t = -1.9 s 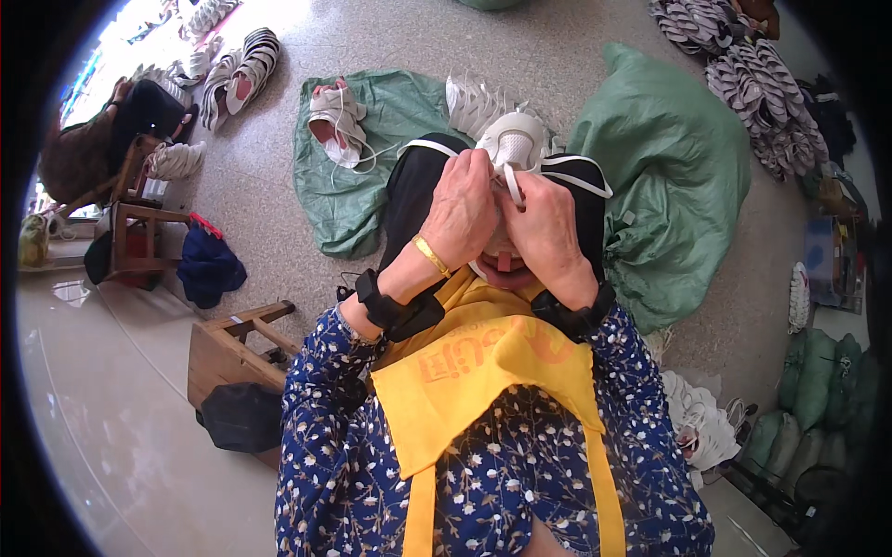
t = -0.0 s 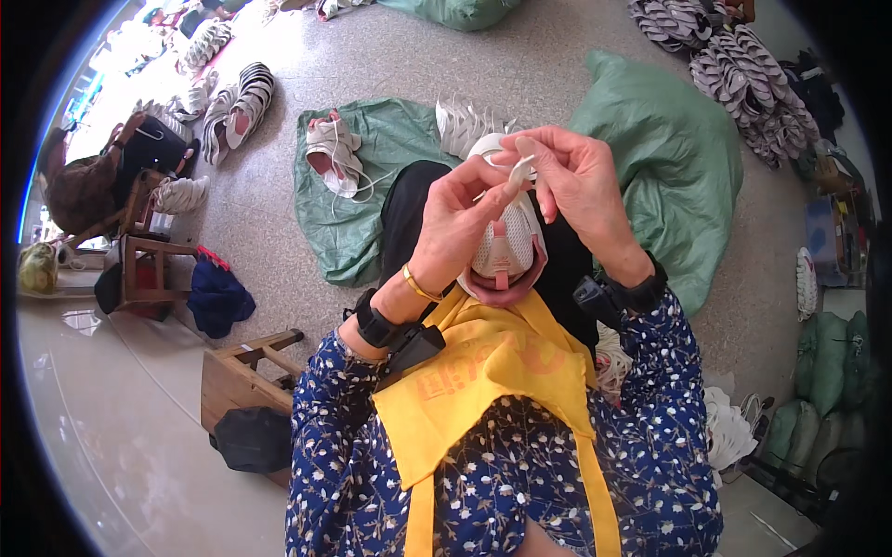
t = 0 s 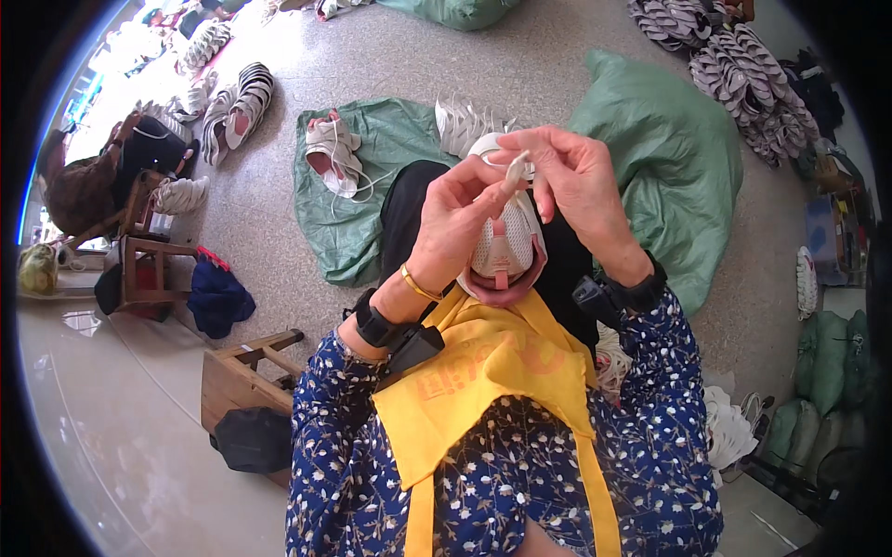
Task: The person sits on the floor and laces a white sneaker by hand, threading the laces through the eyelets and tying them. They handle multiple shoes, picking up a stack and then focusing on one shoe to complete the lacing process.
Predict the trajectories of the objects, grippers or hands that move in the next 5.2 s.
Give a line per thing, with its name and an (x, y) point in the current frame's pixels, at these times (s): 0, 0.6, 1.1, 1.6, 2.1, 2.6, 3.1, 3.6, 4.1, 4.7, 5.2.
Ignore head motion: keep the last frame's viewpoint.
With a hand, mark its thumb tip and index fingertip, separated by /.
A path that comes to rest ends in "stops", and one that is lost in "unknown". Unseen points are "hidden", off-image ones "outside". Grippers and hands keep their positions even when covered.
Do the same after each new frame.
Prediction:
white flat shoelace: (517, 170) (504, 178) (508, 195) (523, 138) (521, 149) (519, 166) (528, 203) (485, 202) stops
left hand: (512, 179)/(511, 187) (506, 205)/(496, 166) (509, 211)/(500, 177) (507, 204)/(498, 173) (444, 181)/(437, 172) (472, 195)/(465, 187) (449, 243)/(431, 229) (317, 251)/(305, 268) (460, 184)/(455, 177) (471, 196)/(466, 201) (466, 186)/(460, 198)
right hand: (522, 139)/(506, 144) (518, 156)/(516, 162) (554, 134)/(555, 165) unknown

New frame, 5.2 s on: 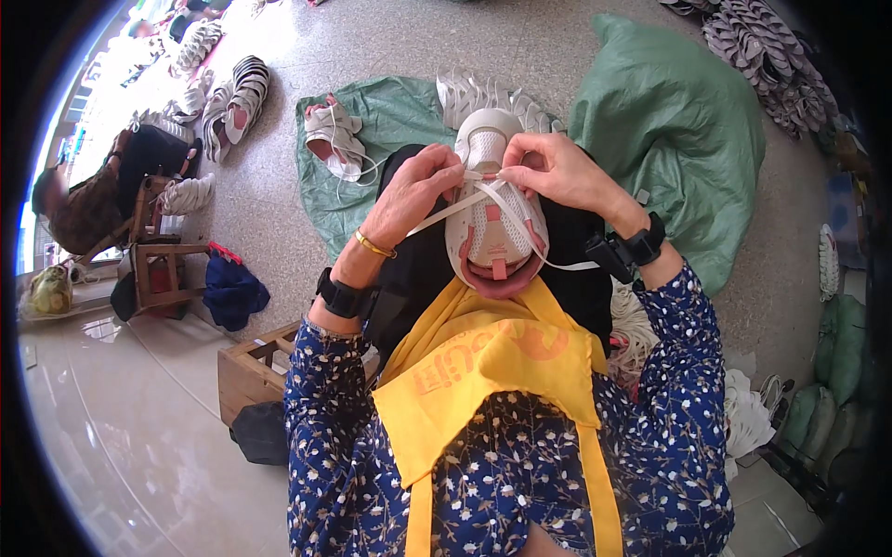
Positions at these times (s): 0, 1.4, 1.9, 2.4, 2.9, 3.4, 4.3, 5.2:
left hand: (462, 168)/(456, 181) (465, 174)/(459, 170) (472, 190)/(466, 183) (447, 207)/(432, 195) (445, 215)/(429, 208) (446, 203)/(431, 200) (345, 230)/(335, 230) (208, 266)/(206, 271)
right hand: (502, 171)/(511, 175) (510, 193)/(519, 188) (567, 208)/(574, 213) (520, 205)/(537, 197) (494, 184)/(504, 181) (486, 183)/(487, 175) (649, 213)/(647, 208) (716, 257)/(714, 260)

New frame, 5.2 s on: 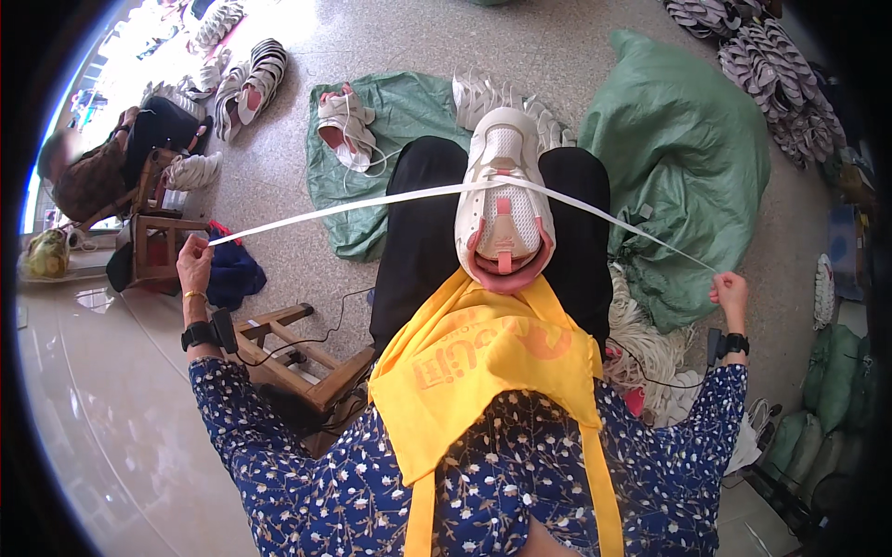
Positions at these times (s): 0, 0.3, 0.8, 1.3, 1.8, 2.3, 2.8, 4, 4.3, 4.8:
left hand: (208, 242)/(206, 247) (176, 194)/(176, 194) (429, 242)/(417, 245) (449, 187)/(435, 186) (451, 180)/(438, 183) (467, 178)/(450, 180) (474, 191)/(471, 191) (469, 180)/(453, 180) (469, 186)/(456, 187) (497, 198)/(479, 199)
right hand: (715, 275)/(713, 279) (737, 226)/(730, 225) (563, 205)/(558, 194) (544, 178)/(539, 169) (530, 183)/(531, 175) (530, 183)/(532, 177) (531, 182)/(534, 174) (531, 179)/(536, 174) (529, 182)/(538, 174) (541, 204)/(543, 180)

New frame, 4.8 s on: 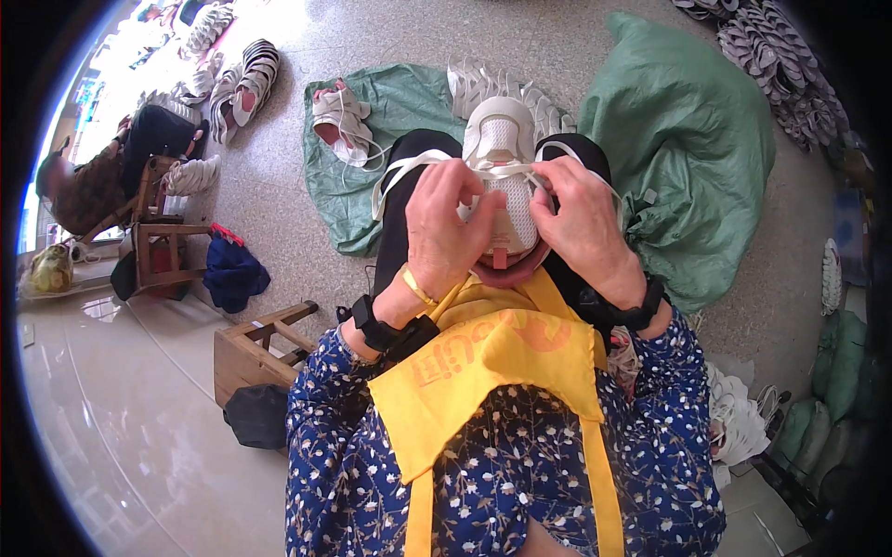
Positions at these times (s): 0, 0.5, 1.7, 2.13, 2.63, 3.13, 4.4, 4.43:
white and pink sneaker: (502, 192) (507, 192) (498, 191) (499, 190) (498, 190) (499, 179) (515, 224) (513, 229)
white flat shoelace: (502, 170) (454, 158) (485, 175) (489, 172) (484, 169) (430, 164) (449, 168) (448, 171)
left hand: (492, 190)/(473, 192) (524, 188)/(513, 182) (442, 227)/(434, 219) (475, 200)/(469, 170) (469, 194)/(466, 177) (470, 185)/(464, 177) (503, 199)/(498, 192) (506, 200)/(501, 193)
right hand: (538, 194)/(540, 170) (542, 180)/(536, 170) (509, 189)/(509, 173) (497, 191)/(493, 180) (489, 191)/(484, 180) (490, 191)/(494, 189) (487, 101)/(450, 131) (491, 119)/(457, 143)

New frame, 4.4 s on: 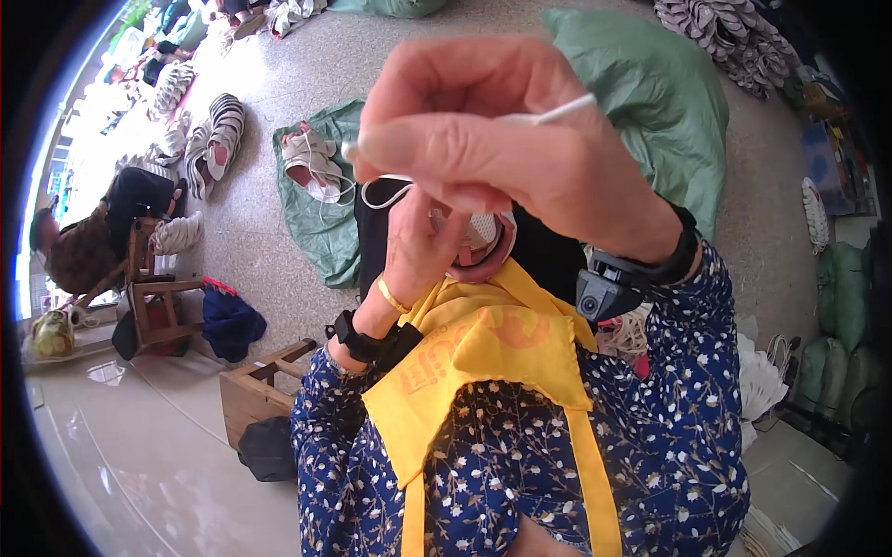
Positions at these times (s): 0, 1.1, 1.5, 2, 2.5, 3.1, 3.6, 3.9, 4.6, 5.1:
white and pink sneaker: (474, 230) (457, 199) stops
white flat shoelace: (390, 184) (453, 188) (453, 186) (457, 190) (465, 195) (461, 191) stops
left hand: (460, 204)/(454, 198) (377, 211)/(365, 195) (416, 182)/(410, 180) (432, 202)/(423, 205) (448, 207)/(434, 190) (451, 207)/(431, 202) (448, 207)/(432, 207) (444, 219)/(429, 216) (453, 216)/(430, 210) (442, 213)/(427, 206)
right hand: (377, 129)/(365, 153) (590, 193)/(586, 185) (501, 203)/(506, 194) (508, 202)/(515, 204) (583, 220)/(585, 224) (485, 173)/(487, 173) (467, 183)/(482, 176) (477, 202)/(482, 177) (483, 198)/(498, 190) (492, 188)/(499, 183)

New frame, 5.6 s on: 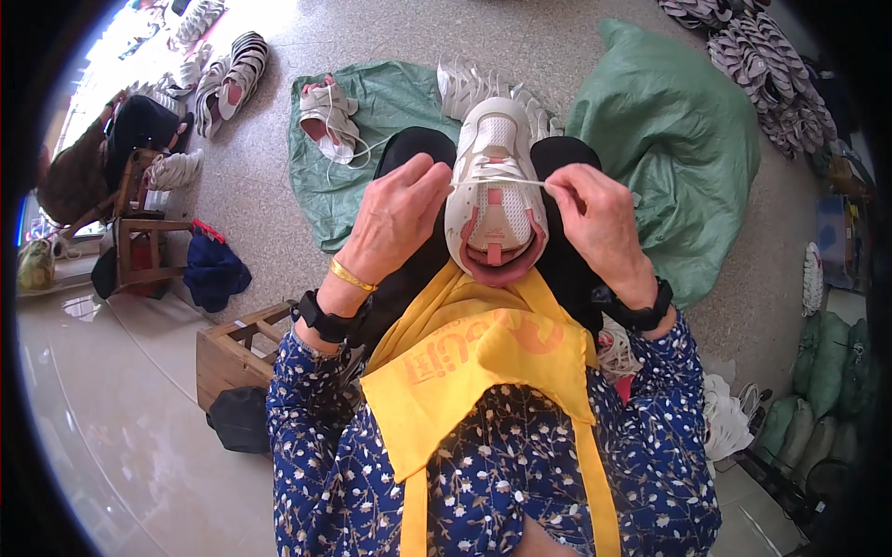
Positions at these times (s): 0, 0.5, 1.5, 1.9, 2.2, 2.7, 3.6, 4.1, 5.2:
left hand: (448, 188)/(437, 187) (320, 209)/(314, 210) (214, 226)/(210, 228) (246, 188)/(244, 192) (418, 237)/(412, 240) (438, 189)/(432, 190) (451, 180)/(443, 179) (465, 199)/(465, 197) (474, 211)/(461, 185)
right hand: (554, 187)/(559, 187) (671, 224)/(669, 220) (687, 253)/(685, 258) (688, 190)/(675, 182) (555, 207)/(548, 203) (537, 182)/(533, 172) (530, 183)/(532, 176) (530, 185)/(533, 176) (538, 203)/(538, 183)

